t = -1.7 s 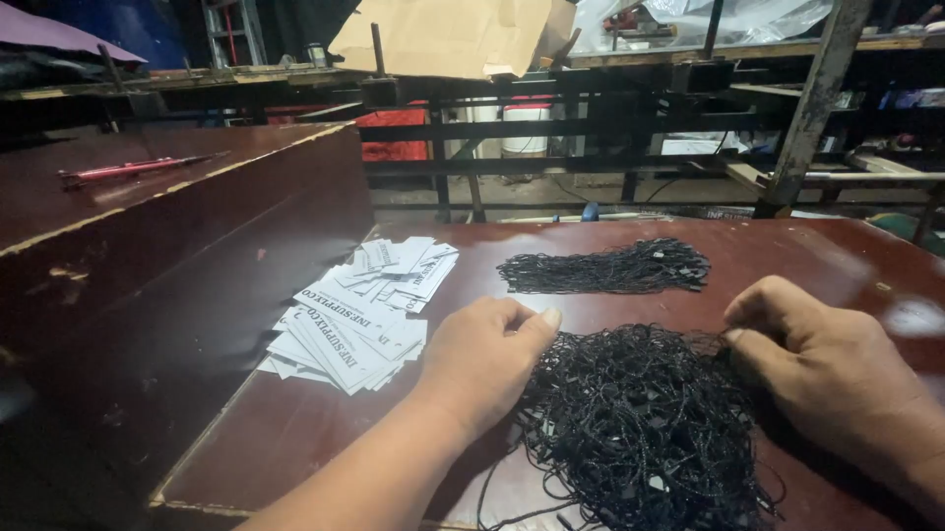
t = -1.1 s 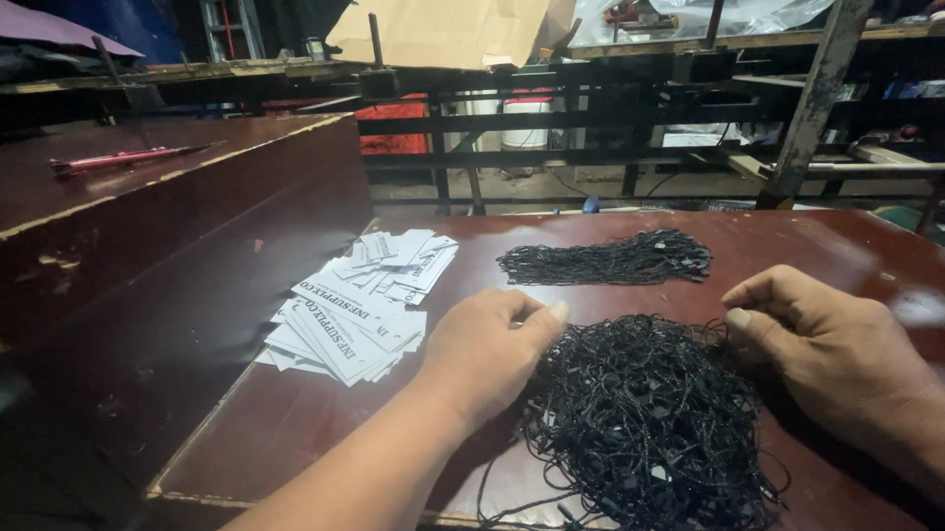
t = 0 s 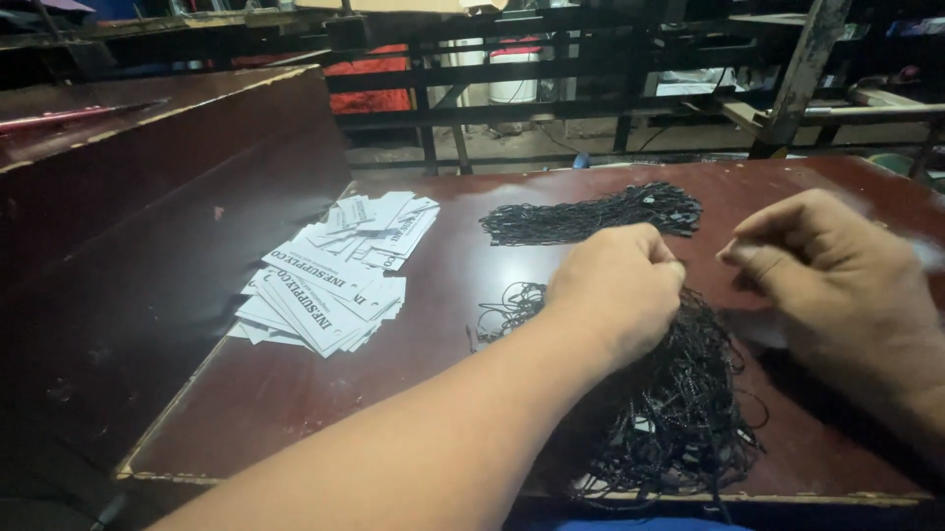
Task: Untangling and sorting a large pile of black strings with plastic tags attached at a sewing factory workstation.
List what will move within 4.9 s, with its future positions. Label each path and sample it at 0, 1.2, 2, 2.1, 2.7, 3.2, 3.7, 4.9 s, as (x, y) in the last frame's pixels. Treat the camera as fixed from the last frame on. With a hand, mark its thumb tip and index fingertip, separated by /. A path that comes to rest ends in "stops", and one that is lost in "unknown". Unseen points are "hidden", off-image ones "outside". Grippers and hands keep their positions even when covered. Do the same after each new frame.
black string with plastic tag: (703, 263) (699, 237) (631, 263) (630, 263) (611, 250) (599, 262) (594, 266) (598, 244)
left hand: (669, 269)/(676, 286) (656, 248)/(660, 266) (553, 262)/(549, 275) (552, 252)/(539, 280) (506, 241)/(501, 267) (503, 252)/(489, 255) (451, 281)/(485, 260) (537, 246)/(502, 249)
right hand: (731, 254)/(736, 247) (730, 242)/(734, 239) (709, 269)/(707, 278) (706, 271)/(704, 283) (716, 261)/(712, 274) (687, 253)/(694, 261) (734, 249)/(715, 250) (696, 277)/(677, 271)

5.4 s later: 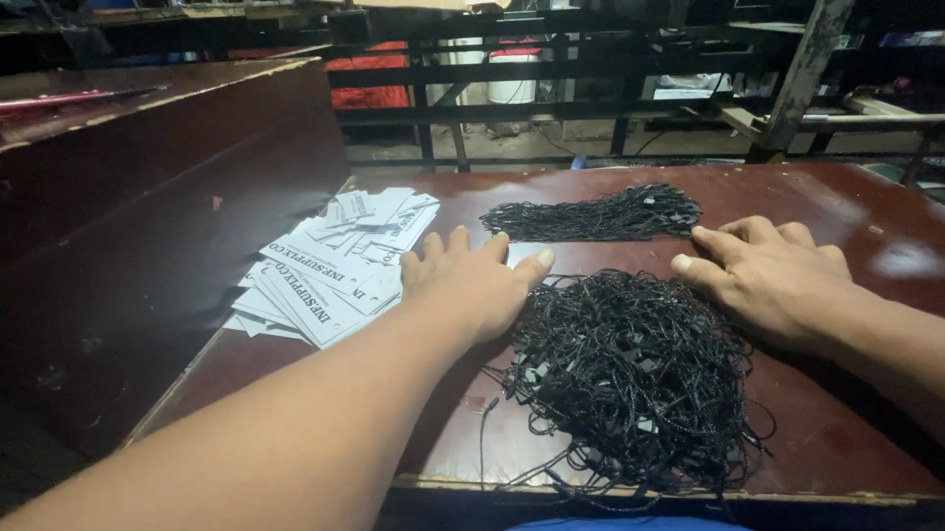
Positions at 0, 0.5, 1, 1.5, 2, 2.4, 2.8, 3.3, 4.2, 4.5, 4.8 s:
tangled pile of black strings: (629, 376) (629, 376) (629, 376) (630, 375) (641, 357) (608, 328) (611, 330) (613, 314) (610, 329) stops
left hand: (545, 248)/(504, 241) (545, 247)/(505, 238) (561, 268)/(530, 275) (567, 294)/(539, 303) (615, 343)/(586, 289) (546, 238)/(524, 293) (618, 334)/(599, 249) (584, 289)/(587, 251) (631, 318)/(598, 244) (606, 303)/(587, 270) (609, 301)/(594, 275)
right hand: (697, 276)/(674, 267) (676, 256)/(683, 229) (687, 288)/(683, 298) (677, 301)/(680, 313) (702, 265)/(714, 286) (712, 264)/(716, 276) (724, 267)/(712, 267) (730, 258)/(705, 255) (730, 271)/(738, 275) (730, 276)/(728, 268) (733, 252)/(712, 253)

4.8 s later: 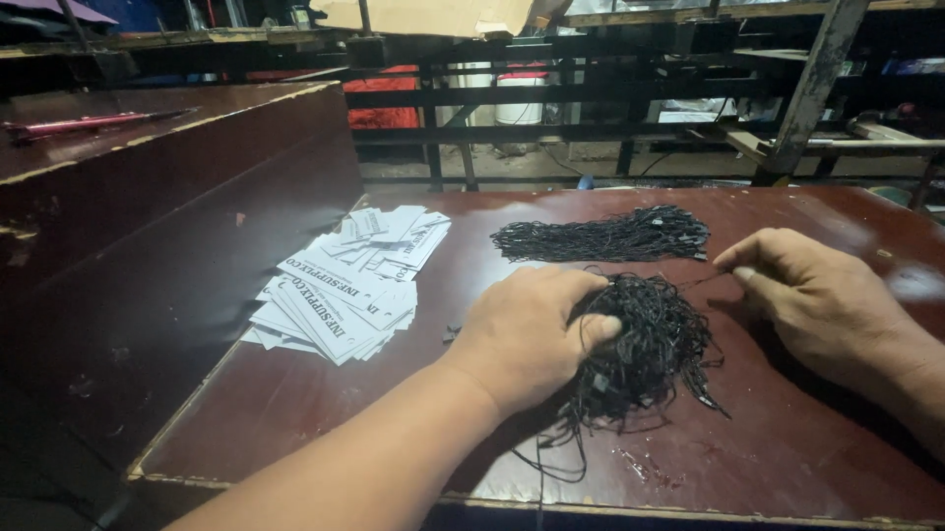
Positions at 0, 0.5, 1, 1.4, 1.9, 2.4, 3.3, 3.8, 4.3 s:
black string with plastic tag: (700, 280) (700, 288) (701, 287) (695, 263) (696, 270) (687, 285) (675, 289) (686, 282) (677, 283)
left hand: (617, 320)/(602, 294) (629, 282)/(662, 237) (714, 314)/(696, 283) (674, 268)/(667, 293) (680, 277)/(676, 298) (681, 275)/(669, 307) (663, 270)/(655, 295) stops
right hand: (738, 274)/(718, 274) (703, 322)/(708, 276) (704, 294)/(705, 273) (723, 272)/(713, 258) (712, 273)/(716, 253) (694, 294)/(701, 287) (691, 302)/(687, 294) (713, 286)/(704, 276) (698, 301)/(685, 284)

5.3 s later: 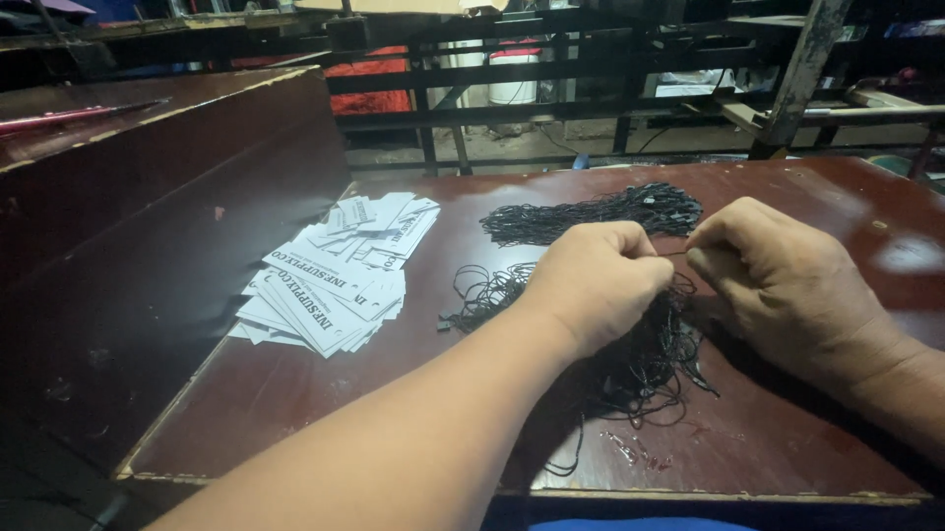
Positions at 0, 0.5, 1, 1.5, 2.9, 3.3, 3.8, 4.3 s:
black string with plastic tag: (672, 254) (704, 225) (704, 214) (703, 194) (581, 255) (585, 257) (592, 245) hidden
left hand: (659, 272)/(652, 288) (661, 246)/(629, 268) (623, 215)/(609, 229) (612, 168)/(609, 177) (443, 268)/(467, 243) (493, 266)/(495, 278) (543, 245)/(506, 235) (547, 241)/(502, 227)
right hand: (699, 256)/(700, 259) (751, 219)/(745, 235) (777, 221)/(767, 232) (786, 206)/(779, 221) (699, 246)/(693, 239) (686, 263)/(669, 249) (682, 260)/(679, 237) (666, 250)/(678, 220)

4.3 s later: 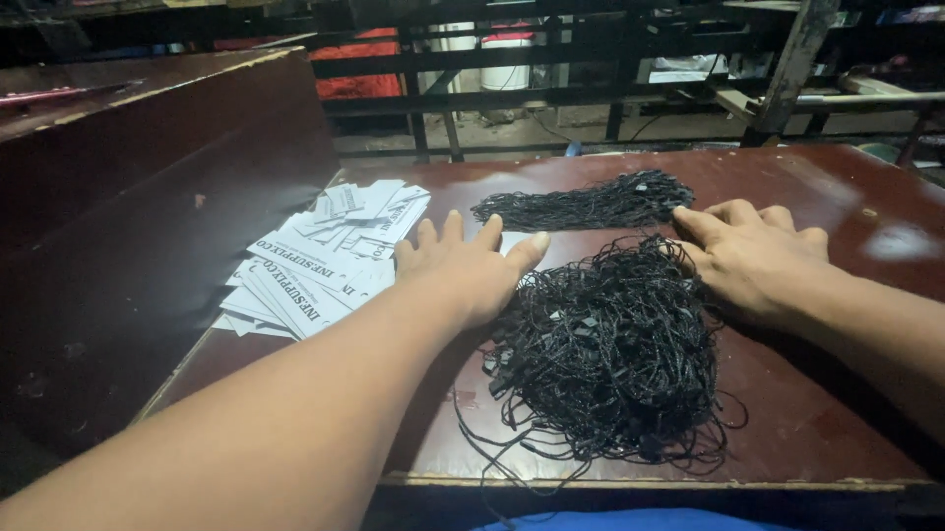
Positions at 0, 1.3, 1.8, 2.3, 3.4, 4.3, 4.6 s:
tangled pile of black strings: (602, 351) (602, 351) (602, 351) (621, 352) (611, 340) (620, 346) (616, 347)
black string with plastic tag: hidden hidden (680, 242) (694, 221) (719, 220) (688, 210) (661, 210)
left hand: (543, 229)/(497, 215) (508, 252)/(523, 269) (509, 251)/(521, 268) (741, 274)/(656, 223) (625, 286)/(603, 283) (606, 225)/(604, 245) (565, 212)/(566, 239)
right hand: (664, 238)/(675, 208) (683, 277)/(669, 274) (704, 244)/(698, 245) (721, 222)/(714, 210) (777, 200)/(778, 192) (749, 202)/(750, 198) (759, 209)/(755, 210)

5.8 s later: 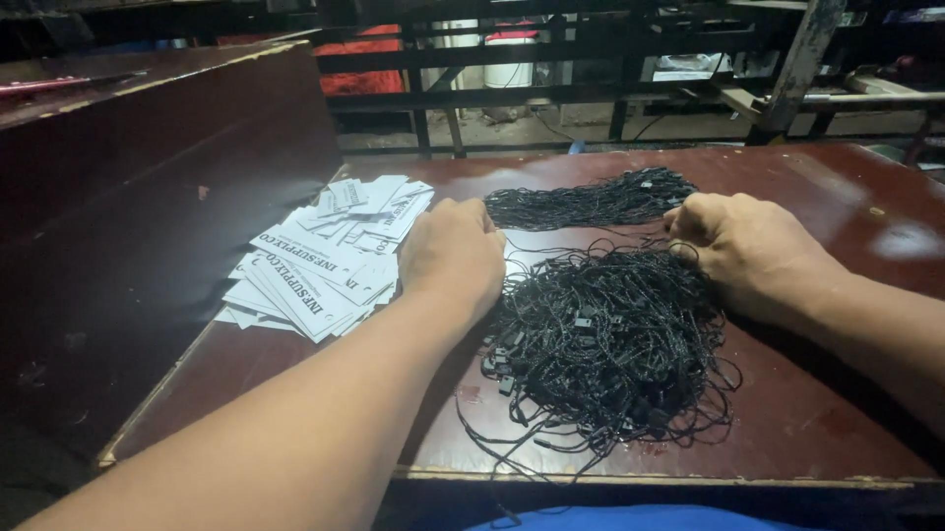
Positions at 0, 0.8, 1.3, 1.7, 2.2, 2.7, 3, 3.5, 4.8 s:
black string with plastic tag: (585, 246) (595, 241) (598, 249) (598, 250) (598, 250) (597, 245) (604, 247) (601, 227) hidden
left hand: (489, 231)/(490, 249) (482, 232)/(487, 252) (483, 241)/(490, 247) (484, 243)/(487, 248) (481, 242)/(491, 251) (494, 250)/(494, 242) (501, 253)/(498, 276) (534, 218)/(505, 227) (524, 236)/(517, 261)
right hand: (677, 247)/(679, 250) (693, 225)/(701, 237) (699, 236)/(703, 246) (692, 235)/(697, 245) (699, 239)/(703, 247) (713, 256)/(698, 242) (709, 251)/(693, 243) (682, 241)/(686, 219) (689, 266)/(693, 284)

